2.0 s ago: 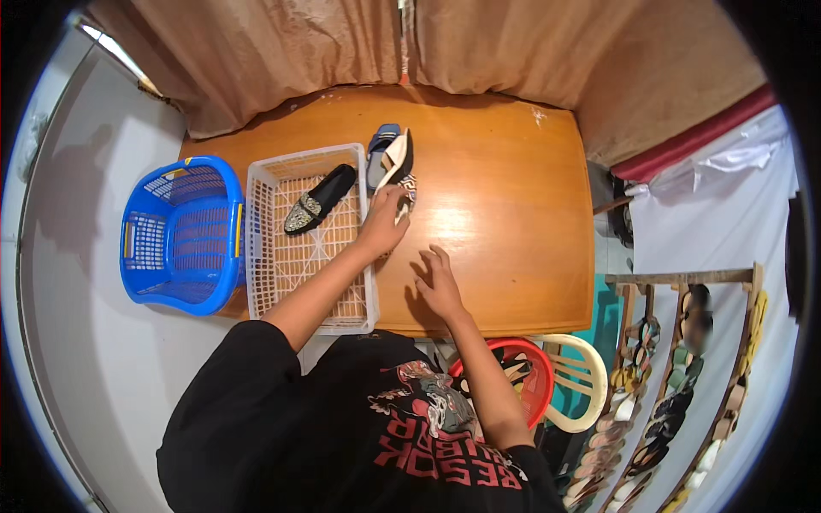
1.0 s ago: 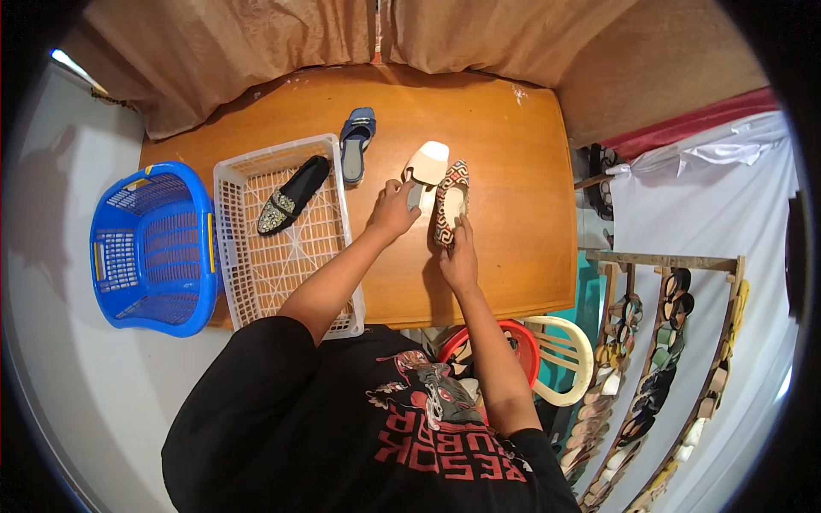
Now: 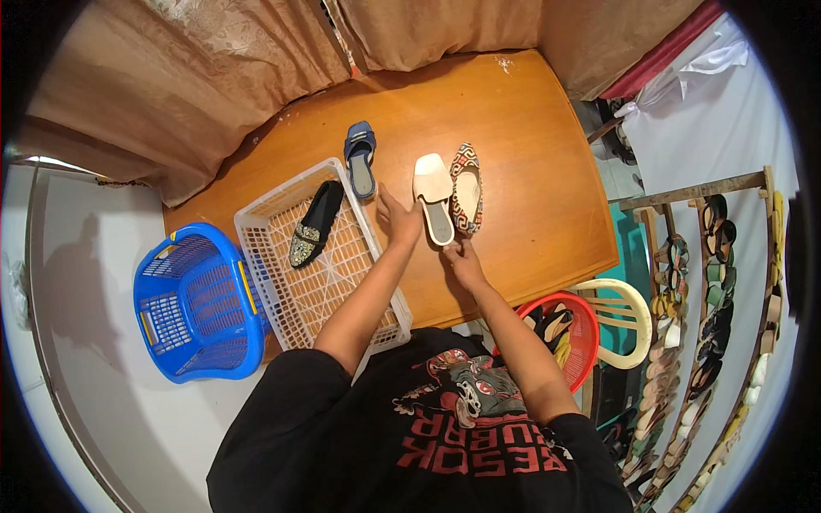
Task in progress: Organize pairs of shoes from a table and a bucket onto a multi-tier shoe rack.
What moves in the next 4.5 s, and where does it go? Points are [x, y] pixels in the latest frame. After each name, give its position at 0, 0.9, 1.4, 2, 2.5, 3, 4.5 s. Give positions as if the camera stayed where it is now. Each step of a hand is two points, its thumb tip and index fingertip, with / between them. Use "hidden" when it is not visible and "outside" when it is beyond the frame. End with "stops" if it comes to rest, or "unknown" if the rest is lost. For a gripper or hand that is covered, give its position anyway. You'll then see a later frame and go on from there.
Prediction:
cream slide sandal: [434, 196] [434, 196] [434, 196] [413, 179] [466, 202] [524, 324] [569, 339]
patterned flat shoe: [467, 190] [467, 190] [461, 159] stops
blue slide sandal: [361, 158] [383, 141] [384, 184] [389, 187] [388, 194] [424, 272] [532, 315]
left hand: [420, 203]/[381, 186] [397, 172]/[373, 140] [421, 204]/[378, 187] [424, 208]/[391, 211] [417, 211]/[405, 216] [446, 290]/[451, 291] [517, 332]/[510, 308]
right hand: [444, 247]/[452, 239] [454, 250]/[471, 243] [467, 193]/[478, 182] [434, 218]/[444, 199] [422, 228]/[431, 210] [463, 319]/[473, 292] [515, 337]/[524, 336]

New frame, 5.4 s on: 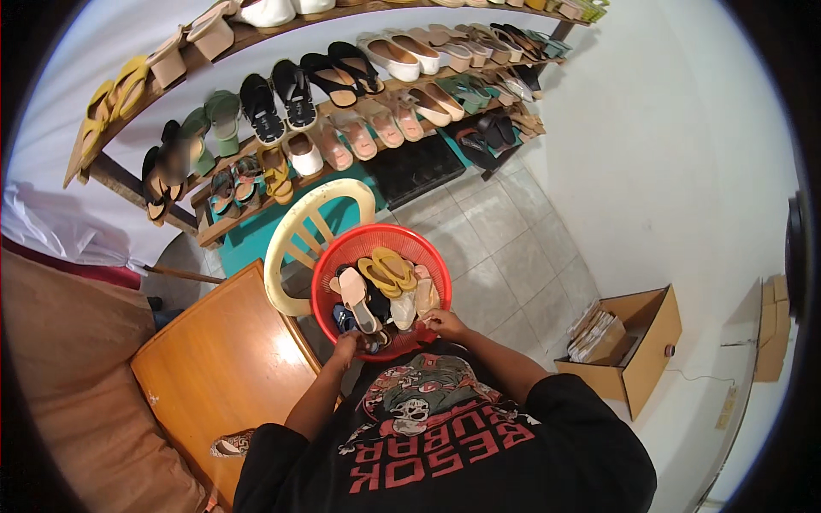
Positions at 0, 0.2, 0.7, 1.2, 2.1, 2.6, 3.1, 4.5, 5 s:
yellow slingback flat: [378, 276] [378, 276] [378, 276] [376, 278] [368, 250] [338, 254] [357, 264] [313, 309] [278, 281]
yellow slingback flat: [395, 267] [395, 267] [395, 267] [392, 267] [394, 213] [399, 209] [423, 221] [376, 275] [358, 292]
left hand: [359, 331]/[366, 334] [367, 338]/[372, 345] [385, 303]/[384, 302] [384, 285]/[373, 296] [357, 254]/[376, 237] [352, 248]/[360, 237] [391, 253]/[374, 246] [310, 313]/[289, 310] [304, 294]/[304, 267]
right hand: [428, 323]/[422, 319] [439, 328]/[435, 325] [435, 306]/[431, 296] [396, 281]/[399, 266] [414, 232]/[392, 219] [399, 230]/[381, 223] [402, 236]/[389, 229] [382, 267]/[373, 246] [364, 277]/[359, 257]

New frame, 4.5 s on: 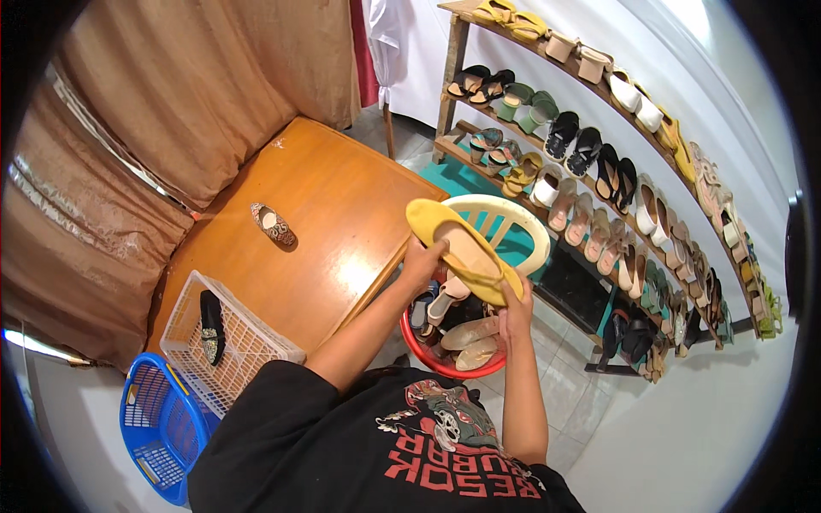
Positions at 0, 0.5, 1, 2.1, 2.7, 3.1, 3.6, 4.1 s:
yellow slingback flat: [450, 241] [464, 201] [520, 280] [583, 282] [606, 290] stops
yellow slingback flat: [498, 282] [478, 273] [495, 343] [556, 303] [572, 308] stops
left hand: [447, 239]/[439, 223] [466, 224]/[481, 219] [512, 312]/[514, 302] [553, 310]/[548, 298] [572, 313]/[573, 303] [561, 317]/[561, 287] [560, 302]/[568, 283] [566, 317]/[570, 298]
right hand: [508, 281]/[517, 269] [494, 272]/[504, 262] [516, 294]/[513, 284] [574, 286]/[576, 278] [604, 294]/[608, 291] [590, 298]/[604, 302] [596, 296]/[604, 295] [598, 302]/[609, 302]

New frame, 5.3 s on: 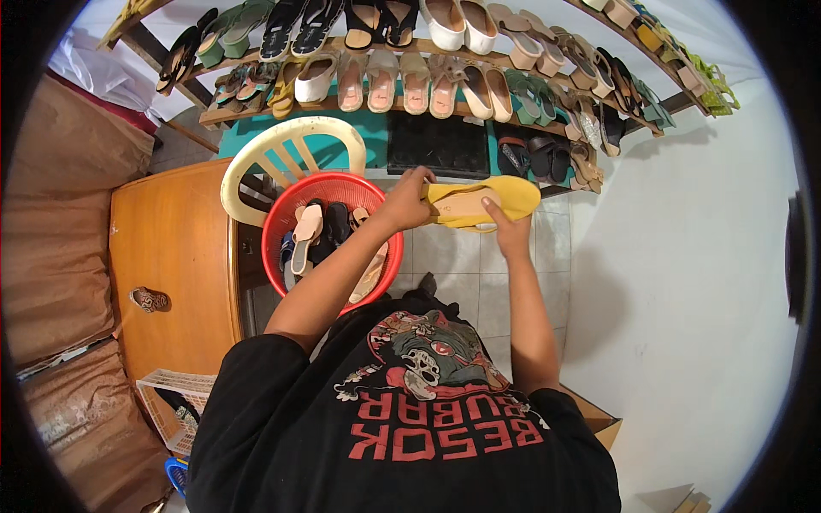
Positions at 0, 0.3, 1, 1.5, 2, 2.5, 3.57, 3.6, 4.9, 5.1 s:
yellow slingback flat: [484, 200] [496, 202] [511, 197] [489, 169] [399, 183] [452, 207] [501, 228] [501, 229] [489, 241] [489, 239]
yellow slingback flat: [455, 219] [463, 210] [461, 195] [418, 160] [337, 152] [418, 158] [484, 168] [484, 168] [484, 186] [484, 185]
left hand: [432, 208]/[432, 183] [440, 187]/[434, 171] [459, 197]/[448, 174] [407, 156]/[404, 135] [381, 193]/[390, 163] [439, 198]/[455, 185] [477, 187]/[493, 192] [476, 187]/[494, 192] [475, 199]/[467, 185] [470, 201]/[463, 188]
right hand: [486, 202]/[495, 189] [500, 203]/[512, 191] [521, 213]/[544, 163] [512, 198]/[523, 167] [413, 229]/[442, 196] [443, 247]/[476, 230] [501, 192]/[505, 193] [499, 190]/[504, 192] [481, 199]/[489, 174] [481, 203]/[488, 176]

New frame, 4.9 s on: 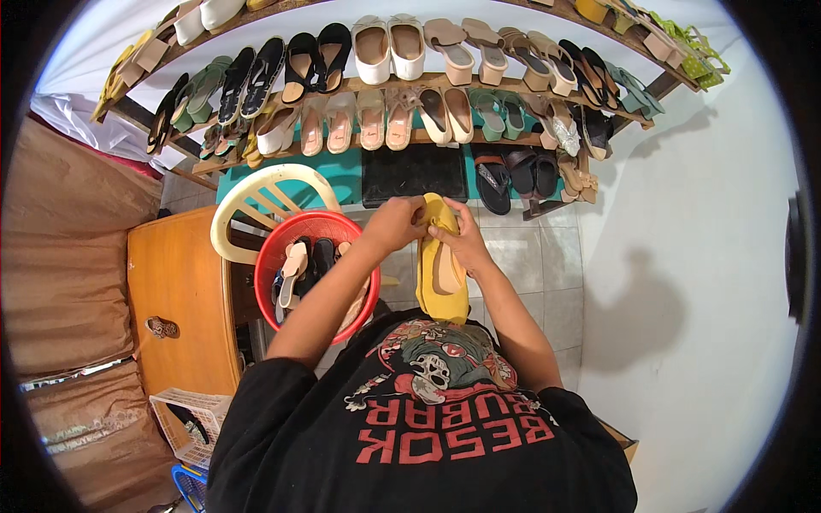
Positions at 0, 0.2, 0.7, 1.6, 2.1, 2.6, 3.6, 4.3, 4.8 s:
yellow slingback flat: [444, 272] [445, 269] [468, 267] [446, 281] [425, 298] [391, 293] [407, 289] [398, 234] [400, 213]
yellow slingback flat: [435, 215] [435, 214] [464, 205] [454, 214] [437, 233] [390, 230] [415, 237] [380, 185] [381, 158]
left hand: [425, 230]/[416, 217] [422, 233]/[414, 220] [456, 218]/[452, 210] [443, 230]/[442, 221] [422, 248]/[421, 238] [386, 252]/[381, 239] [381, 279]/[416, 295] [375, 235]/[405, 237] [372, 214]/[414, 213]
right hand: [430, 230]/[443, 201] [431, 234]/[443, 204] [457, 225]/[460, 207] [451, 228]/[455, 218] [434, 246]/[450, 226] [399, 241]/[409, 217] [426, 230]/[431, 221] [387, 280]/[418, 233] [403, 260]/[423, 218]

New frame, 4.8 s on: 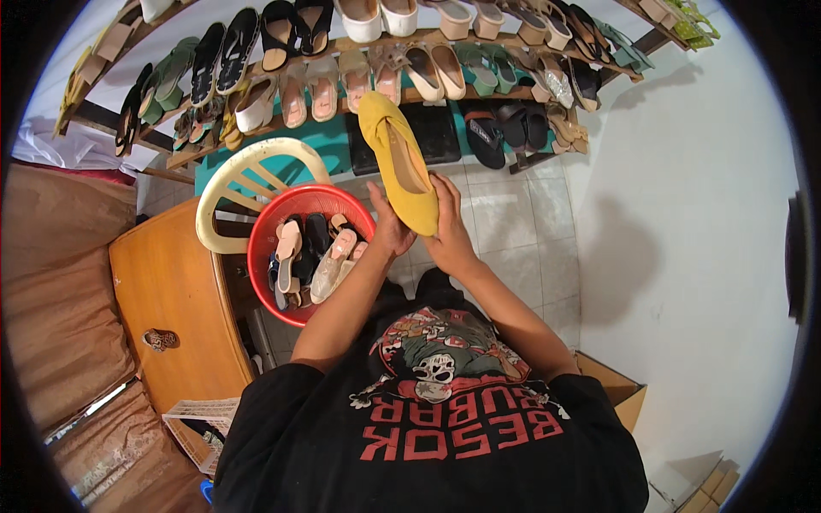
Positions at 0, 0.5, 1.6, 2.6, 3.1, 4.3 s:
yellow slingback flat: [407, 176] [448, 145] [462, 231] [470, 221] [495, 189] [503, 100]
yellow slingback flat: [380, 119] [435, 86] [467, 174] [482, 169] [490, 142] [494, 72]
left hand: [375, 180]/[418, 175] [426, 154]/[457, 154] [462, 190]/[450, 158] [477, 194]/[471, 157] [492, 166]/[470, 137] [496, 114]/[479, 90]
right hand: [417, 225]/[434, 178] [453, 210]/[474, 159] [469, 187]/[478, 166] [484, 188]/[495, 164] [505, 222]/[507, 184] [517, 122]/[517, 108]

